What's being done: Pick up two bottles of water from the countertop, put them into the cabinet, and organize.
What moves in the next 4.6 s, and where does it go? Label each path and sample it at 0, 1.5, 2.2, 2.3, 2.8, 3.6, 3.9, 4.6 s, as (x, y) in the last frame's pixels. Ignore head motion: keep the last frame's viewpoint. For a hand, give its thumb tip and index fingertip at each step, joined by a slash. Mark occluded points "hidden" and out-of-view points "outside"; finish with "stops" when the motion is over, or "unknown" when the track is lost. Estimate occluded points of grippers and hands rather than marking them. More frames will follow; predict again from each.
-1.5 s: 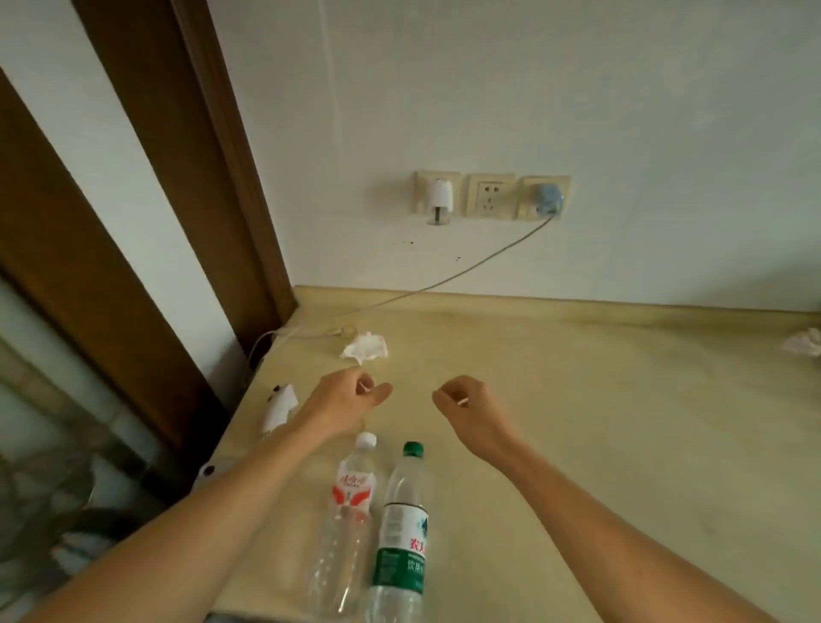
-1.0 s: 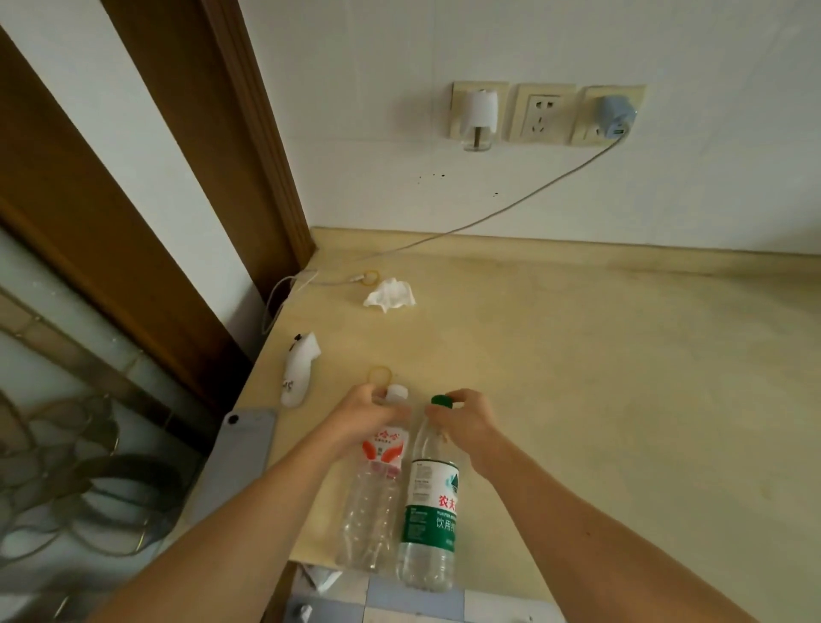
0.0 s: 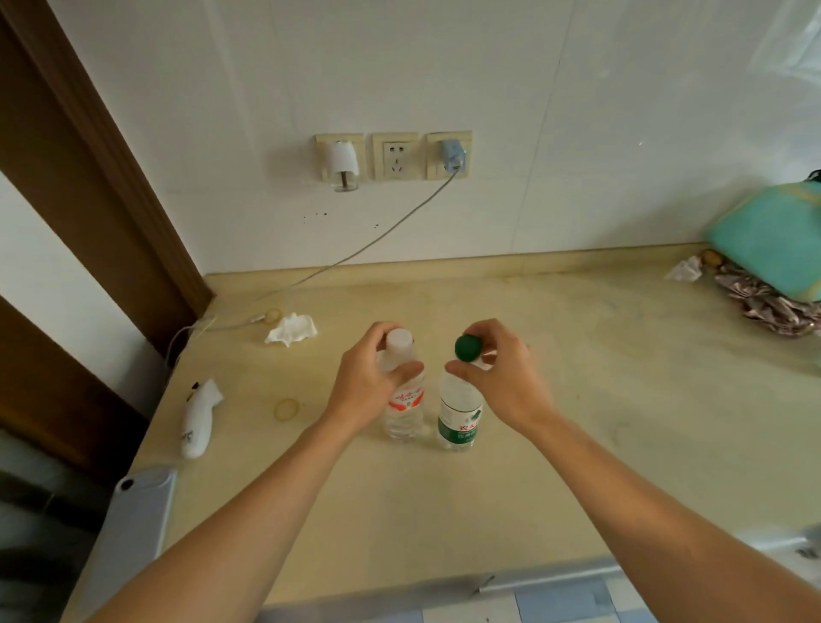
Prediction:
white-capped water bottle with red Chinese label: (404, 392) outside hidden hidden hidden outside outside hidden
green-capped water bottle: (460, 398) outside hidden hidden outside outside outside outside
left hand: (421, 365)/(405, 338) outside unknown
right hand: (446, 365)/(462, 338) (657, 56)/outside unknown

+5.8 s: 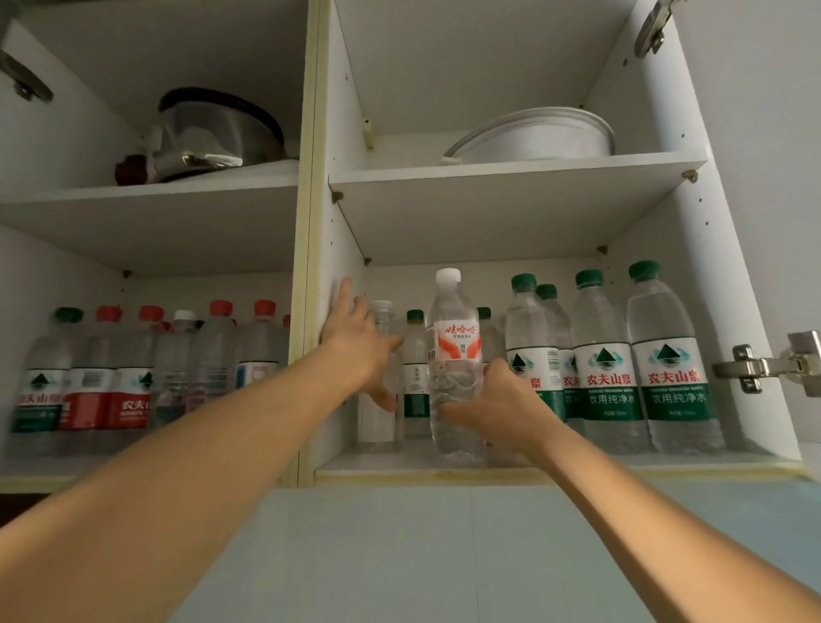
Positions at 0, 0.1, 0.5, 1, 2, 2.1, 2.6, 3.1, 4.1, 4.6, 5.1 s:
white-capped water bottle with red Chinese label: (455, 366) (450, 366) (440, 368) (427, 366) (412, 370) stops
green-capped water bottle: (668, 360) (668, 360) (668, 360) (668, 360) (668, 360) (668, 360) (668, 360) (668, 360) (666, 347) (683, 342) (682, 348)
green-capped water bottle: (534, 360) (534, 360) (534, 360) (534, 360) (534, 360) (534, 360) (534, 360) (529, 366) (505, 366) (506, 365) (490, 367)
left hand: (402, 403)/(401, 327) (396, 403)/(399, 327) (373, 407)/(394, 331) (384, 404)/(387, 322) (376, 398)/(381, 317) (373, 398)/(378, 318) (430, 340)/(410, 296) (566, 363)/(501, 302) (534, 387)/(491, 321) (534, 389)/(489, 321) (516, 391)/(466, 313)
right hand: (442, 413)/(468, 381) (432, 411)/(462, 380) (424, 408)/(449, 383) (409, 412)/(420, 394) (396, 417)/(412, 396) (398, 418)/(410, 400) (501, 362)/(494, 357) (613, 384)/(623, 332) (578, 420)/(566, 344) (607, 423)/(593, 353) (575, 377)/(561, 330)

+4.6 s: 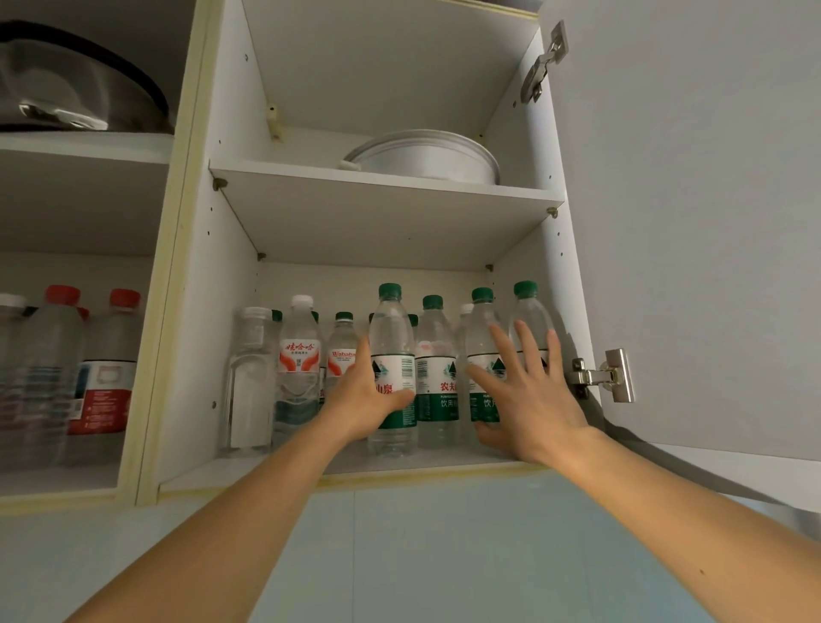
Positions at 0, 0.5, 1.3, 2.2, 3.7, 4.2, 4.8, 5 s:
green-capped water bottle: (391, 370) (375, 372) (358, 372) (348, 376) (358, 381) stops
green-capped water bottle: (436, 370) (436, 370) (434, 372) (387, 375) stops
left hand: (412, 394)/(377, 326) (396, 396)/(355, 318) (378, 396)/(376, 305) (353, 409)/(359, 312) (441, 335)/(423, 283) (440, 316)/(440, 297) (429, 307)/(427, 302) (430, 306)/(430, 301)
right hand: (473, 425)/(467, 360) (449, 382)/(440, 339) (418, 346)/(426, 280) (380, 421)/(391, 367) (476, 402)/(504, 331) (481, 400)/(499, 332) (482, 401)/(501, 343) (482, 401)/(501, 346)

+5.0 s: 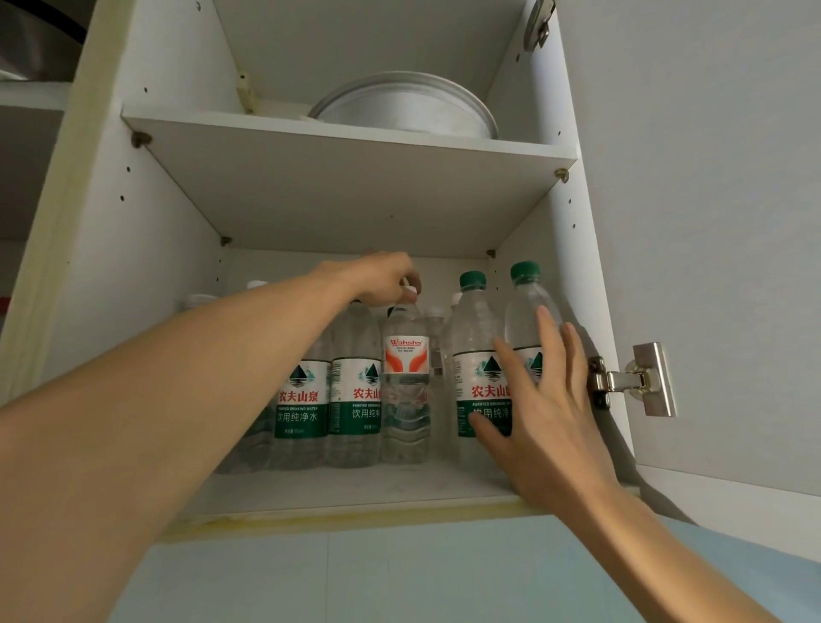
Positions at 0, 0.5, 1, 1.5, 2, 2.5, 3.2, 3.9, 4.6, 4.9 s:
green-capped water bottle: (535, 357) (535, 357) (533, 366) (531, 367) (372, 368) (361, 372) (361, 372) (361, 372) (368, 372) (449, 372)
green-capped water bottle: (478, 372) (478, 372) (479, 371) (423, 370) (245, 371) (188, 360) (188, 360) (188, 360) (214, 368) (251, 370)
white-capped water bottle with red Wahaha label: (407, 372) (391, 361) stops
unlabelled clear bottle with white cap: (453, 328) (453, 328) (453, 328) (453, 328) (453, 328) (444, 376) (460, 378) (382, 378) (382, 378) hidden
left hand: (415, 295)/(417, 290) (458, 270)/(451, 247) (498, 353)/(463, 313) (439, 344)/(416, 304) (292, 341)/(269, 295) (359, 380)/(316, 289) (397, 399)/(334, 308) (398, 394)/(332, 313) (290, 382)/(217, 319) (314, 382)/(280, 326)
right hand: (471, 411)/(496, 341) (488, 403)/(512, 335) (518, 392)/(532, 328) (505, 356)/(538, 317) (354, 352)/(390, 305) (432, 368)/(478, 325) (458, 403)/(498, 350) (400, 346)/(418, 330) (353, 401)/(371, 372) (432, 398)/(450, 370)

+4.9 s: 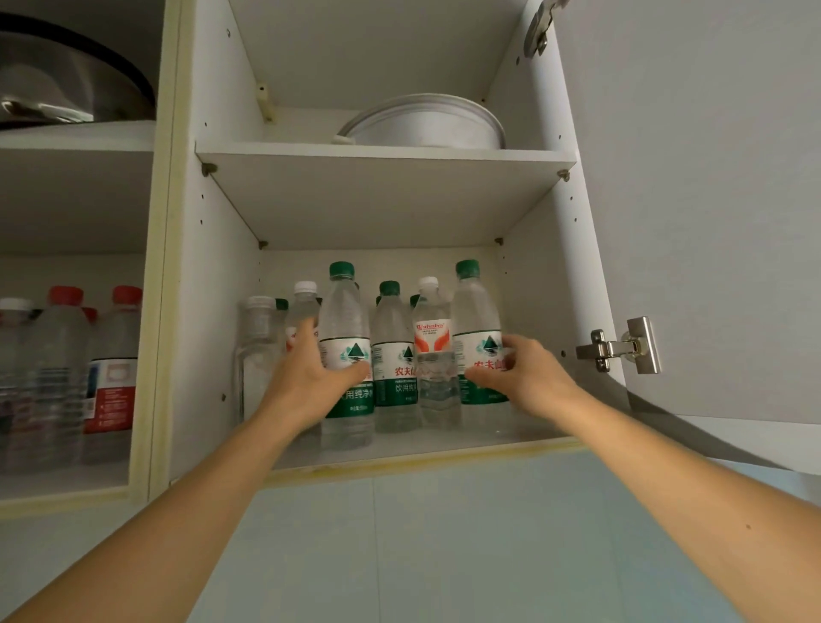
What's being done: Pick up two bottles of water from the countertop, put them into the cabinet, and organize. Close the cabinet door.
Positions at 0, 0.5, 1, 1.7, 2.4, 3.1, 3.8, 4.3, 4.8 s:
green-capped water bottle: (478, 349) (523, 347) (520, 345) (513, 344) stops
green-capped water bottle: (345, 357) (488, 348) (480, 350) (476, 347) stops
grey cabinet door: (706, 218) (706, 218) (706, 218) (706, 218) (706, 218) (706, 218) (706, 218) outside outside
left hand: (370, 364)/(334, 320) (509, 360)/(460, 280) (498, 391)/(491, 291) (499, 390)/(485, 303) (500, 391)/(481, 305) (478, 374)/(457, 312) outside unknown
right hand: (465, 371)/(477, 348) (523, 396)/(537, 315) (532, 404)/(519, 313) (525, 389)/(499, 310) (523, 402)/(500, 317) (528, 378)/(520, 338) unknown

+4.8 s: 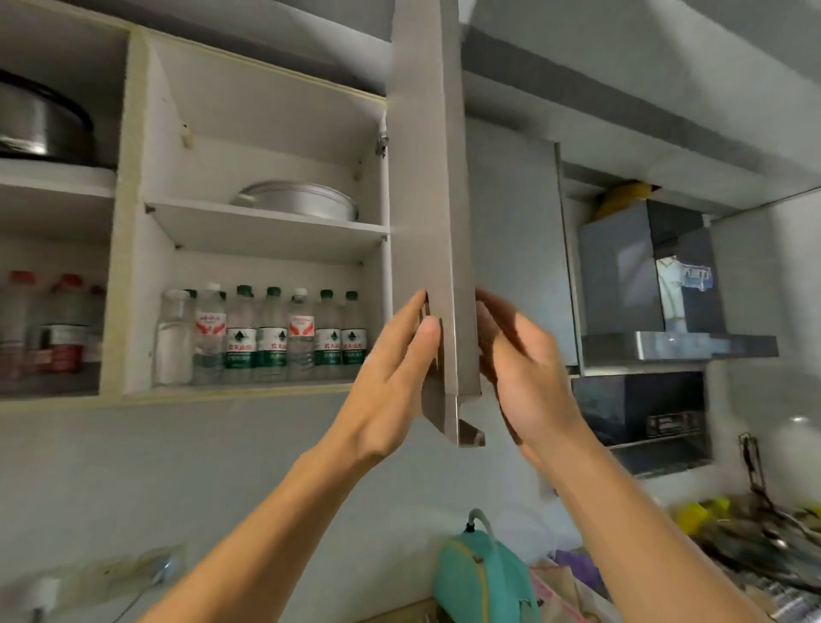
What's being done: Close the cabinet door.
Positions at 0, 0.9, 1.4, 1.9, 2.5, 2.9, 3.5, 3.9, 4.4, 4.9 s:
grey cabinet door: (430, 212) (285, 219) (291, 233) (300, 248) (202, 227) stops
left hand: (432, 318)/(437, 280) (131, 346)/(72, 275) (144, 358)/(85, 300) (146, 360)/(103, 305) (93, 357)/(54, 318) outside unknown
right hand: (475, 312)/(454, 292) (206, 378)/(244, 332) (190, 374)/(229, 335) (193, 375)/(230, 340) (139, 410)/(166, 371) outside outside outside outside outside

